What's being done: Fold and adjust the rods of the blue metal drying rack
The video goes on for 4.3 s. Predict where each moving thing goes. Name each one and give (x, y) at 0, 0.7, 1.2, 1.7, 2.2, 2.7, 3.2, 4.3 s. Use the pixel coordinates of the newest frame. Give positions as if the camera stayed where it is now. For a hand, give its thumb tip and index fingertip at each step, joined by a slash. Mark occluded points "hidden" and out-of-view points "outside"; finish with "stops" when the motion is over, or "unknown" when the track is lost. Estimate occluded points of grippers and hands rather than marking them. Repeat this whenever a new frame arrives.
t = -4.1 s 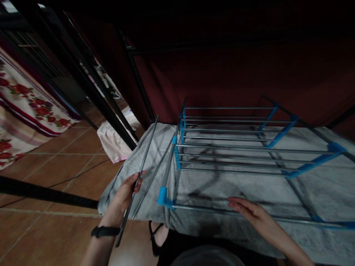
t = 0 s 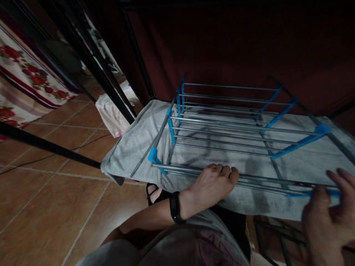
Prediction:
thin gray metal rod: (236, 180) (236, 181) (231, 179) (230, 180) (228, 178) stops
left hand: (229, 179)/(233, 175) (211, 177)/(220, 169) (178, 174)/(181, 160) unknown

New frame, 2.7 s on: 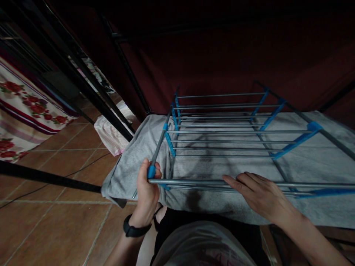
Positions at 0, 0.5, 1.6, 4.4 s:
thin gray metal rod: (233, 188) (232, 184) (232, 185) (218, 185)
left hand: (148, 158)/(153, 169) (145, 158)/(154, 168) (145, 158)/(150, 166) (202, 203)/(208, 195)
right hand: (245, 187)/(224, 178) (244, 184)/(223, 175) (239, 183)/(223, 176) (325, 189)/(316, 185)

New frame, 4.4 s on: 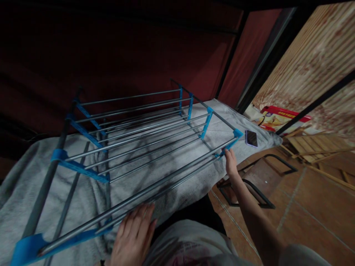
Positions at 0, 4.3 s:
blue and metal drying rack: (153, 148) (162, 140)
thin gray metal rod: (164, 191) (177, 183)
left hand: (150, 225)/(154, 211) (105, 248)/(109, 245)
right hand: (226, 151)/(223, 150) (208, 186)/(206, 184)

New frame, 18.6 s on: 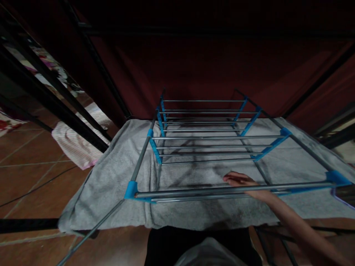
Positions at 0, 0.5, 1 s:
thin gray metal rod: hidden (105, 212) (120, 194)
right hand: (228, 182)/(225, 182) (184, 167)/(181, 165) (175, 164)/(172, 165)

